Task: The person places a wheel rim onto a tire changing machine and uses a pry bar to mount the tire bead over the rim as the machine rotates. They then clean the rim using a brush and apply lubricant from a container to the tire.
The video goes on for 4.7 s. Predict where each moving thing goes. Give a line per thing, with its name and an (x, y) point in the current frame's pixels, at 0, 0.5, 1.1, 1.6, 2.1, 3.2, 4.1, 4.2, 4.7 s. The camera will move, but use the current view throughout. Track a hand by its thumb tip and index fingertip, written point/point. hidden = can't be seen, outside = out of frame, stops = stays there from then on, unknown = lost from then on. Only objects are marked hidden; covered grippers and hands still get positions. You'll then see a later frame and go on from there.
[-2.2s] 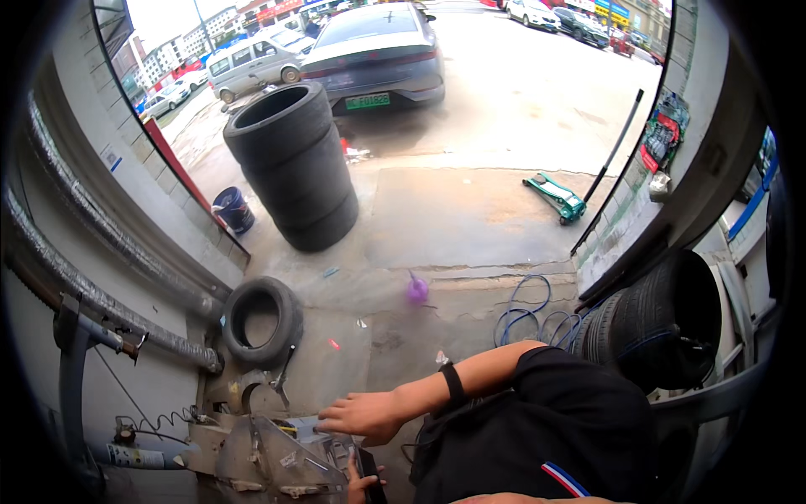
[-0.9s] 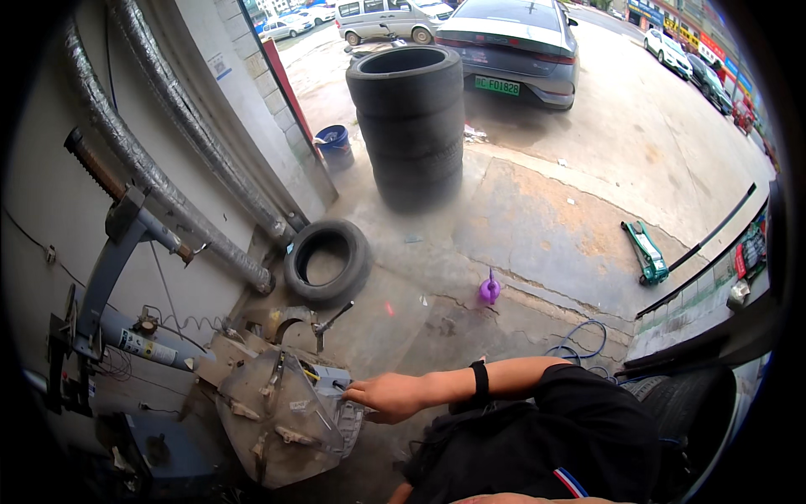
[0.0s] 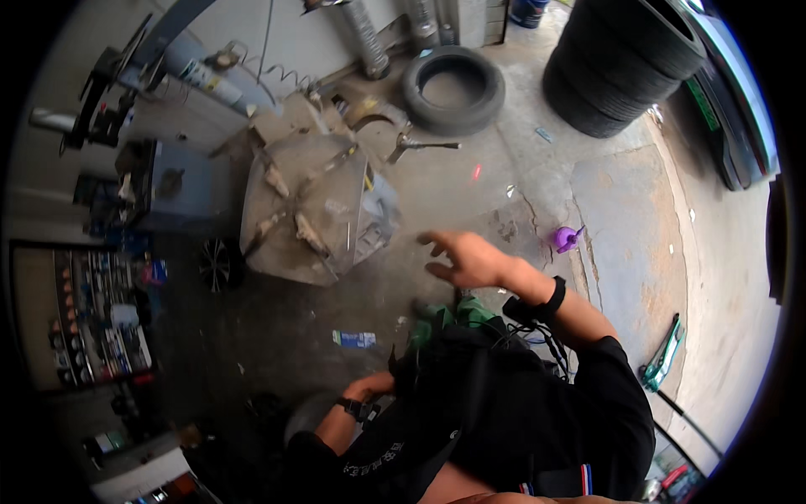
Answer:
grey tire on silver alloy wheel: (312, 418) (312, 418) (312, 418) (312, 418) (312, 418) (331, 443) (324, 428) (322, 423) (324, 399)
left hand: (407, 386)/(409, 387) (402, 407)/(403, 382) (385, 399)/(388, 378) (352, 392)/(357, 395) (438, 444)/(441, 449) (320, 460)/(335, 468) (309, 450)/(321, 456) (309, 450)/(321, 456) (313, 425)/(327, 426)
right hand: (433, 272)/(424, 241) (458, 271)/(459, 257) (441, 254)/(442, 240) (450, 214)/(450, 206) (293, 300)/(293, 298) (302, 470)/(304, 474) (289, 454)/(292, 462) (294, 457)/(297, 464) (297, 439)/(306, 447)

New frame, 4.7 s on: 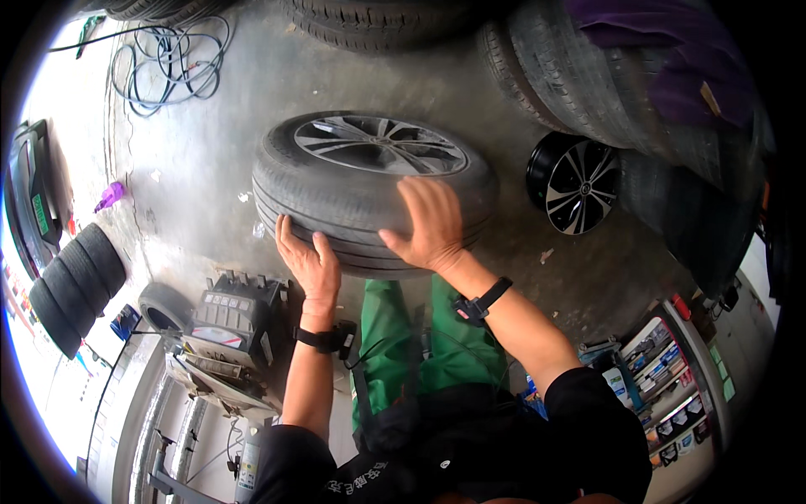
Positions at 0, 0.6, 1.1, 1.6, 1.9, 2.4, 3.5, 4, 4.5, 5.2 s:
grey tire on silver alloy wheel: (374, 186) (353, 204) (346, 206) (336, 203) (328, 200) (254, 199) (181, 232) (183, 269) (172, 277) (163, 292)
left hand: (314, 234)/(286, 215) (283, 271)/(257, 257) (269, 270)/(251, 253) (257, 269)/(243, 254) (248, 260)/(238, 246) (241, 246)/(251, 254) (161, 274)/(192, 275) (175, 309)/(199, 319) (155, 305)/(170, 323) (146, 315)/(164, 326)
right hand: (383, 232)/(404, 183) (401, 233)/(407, 217) (384, 231)/(387, 217) (338, 224)/(341, 214) (299, 217)/(305, 211) (200, 197)/(206, 168) (146, 267)/(133, 243) (156, 308)/(146, 292) (150, 308)/(143, 294) (184, 340)/(186, 338)

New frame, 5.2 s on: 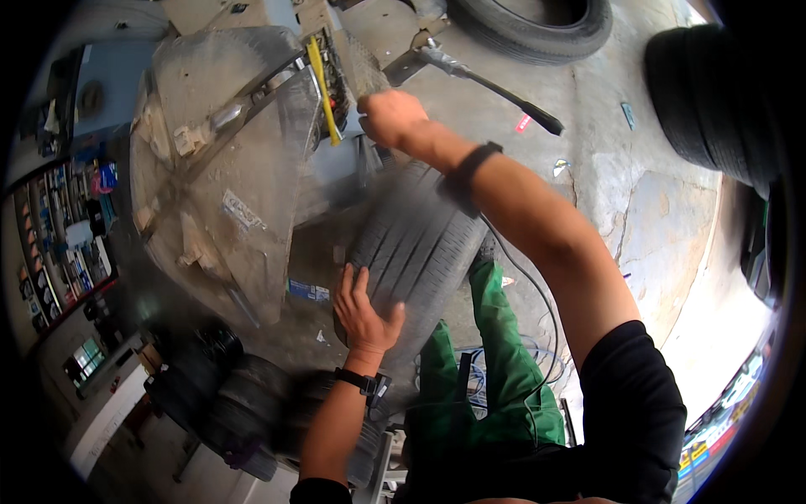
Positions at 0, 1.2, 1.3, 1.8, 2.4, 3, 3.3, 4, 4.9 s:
grey tire on silver alloy wheel: (413, 258) (422, 241) (412, 246) (424, 266) (428, 272) (429, 265) hidden hidden (441, 272)
small red-handled valve core tool: hidden (408, 102) (489, 170) (469, 304) (456, 282) (450, 282) (452, 282) (458, 282) (460, 285)
left hand: (404, 301)/(363, 268) (400, 280)/(374, 252) (385, 270)/(361, 240) (377, 242)/(358, 215) (387, 248)/(367, 220) (383, 253)/(364, 225) unknown
right hand: (371, 120)/(371, 119) (438, 103)/(427, 112) (510, 169)/(502, 184) (480, 306)/(471, 306) (468, 280)/(458, 286) (461, 280)/(453, 284) (461, 279)/(453, 283) (465, 278)/(459, 284) (473, 273)/(463, 279)

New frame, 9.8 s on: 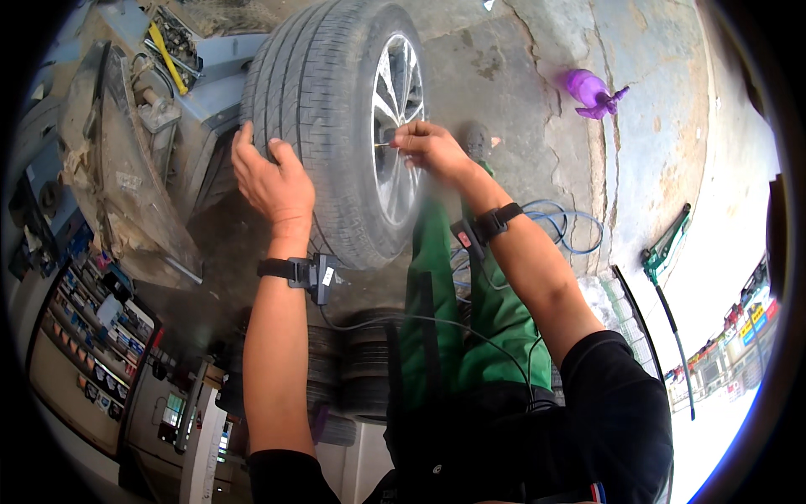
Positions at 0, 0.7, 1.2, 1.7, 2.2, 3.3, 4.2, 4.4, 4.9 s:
grey tire on silver alloy wheel: (339, 128) (339, 130) (337, 131) (337, 131) (337, 131) (342, 127) (346, 130) (344, 131) (308, 144)
small red-handled valve core tool: (390, 144) (397, 143) (403, 142) (399, 142) (403, 143) (396, 141) (402, 143) (391, 150) (365, 173)
right hand: (402, 125)/(397, 139) (406, 137)/(403, 143) (410, 142)/(408, 145) (406, 134)/(404, 142) (411, 137)/(406, 143) (401, 134)/(400, 142) (411, 144)/(408, 142) (401, 149)/(398, 150) (371, 167)/(371, 174)

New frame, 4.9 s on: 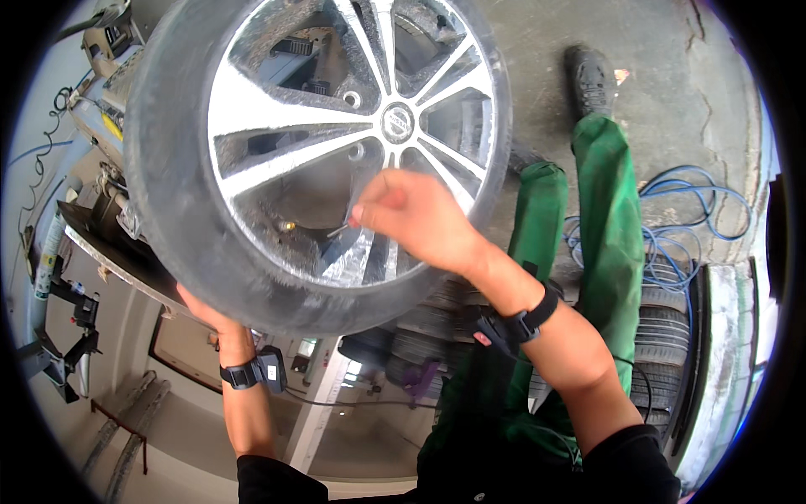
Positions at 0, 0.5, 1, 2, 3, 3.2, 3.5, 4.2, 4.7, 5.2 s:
grey tire on silver alloy wheel: (321, 145) (313, 158) (317, 155) (261, 225) (180, 194) (160, 196) (132, 205) (119, 106) (72, 130) (94, 95)
small red-handled valve core tool: (349, 224) (365, 208) (356, 171) hidden hidden hidden hidden hidden hidden hidden
tire changer bead breaker arm with lever handle: hidden hidden hidden (56, 80) (113, 8) (106, 1) outside hidden hidden hidden
left hand: (199, 269)/(189, 254) (188, 291)/(191, 270) (201, 281)/(197, 253) (270, 272)/(271, 251) (178, 215)/(193, 212) (161, 203)/(175, 198) (148, 211)/(149, 201) (94, 107)/(98, 105) (63, 95)/(64, 102) (64, 75)/(74, 77)
right hand: (357, 213)/(366, 217) (345, 213)/(354, 214) (359, 184)/(346, 161) (189, 157)/(226, 39) unknown

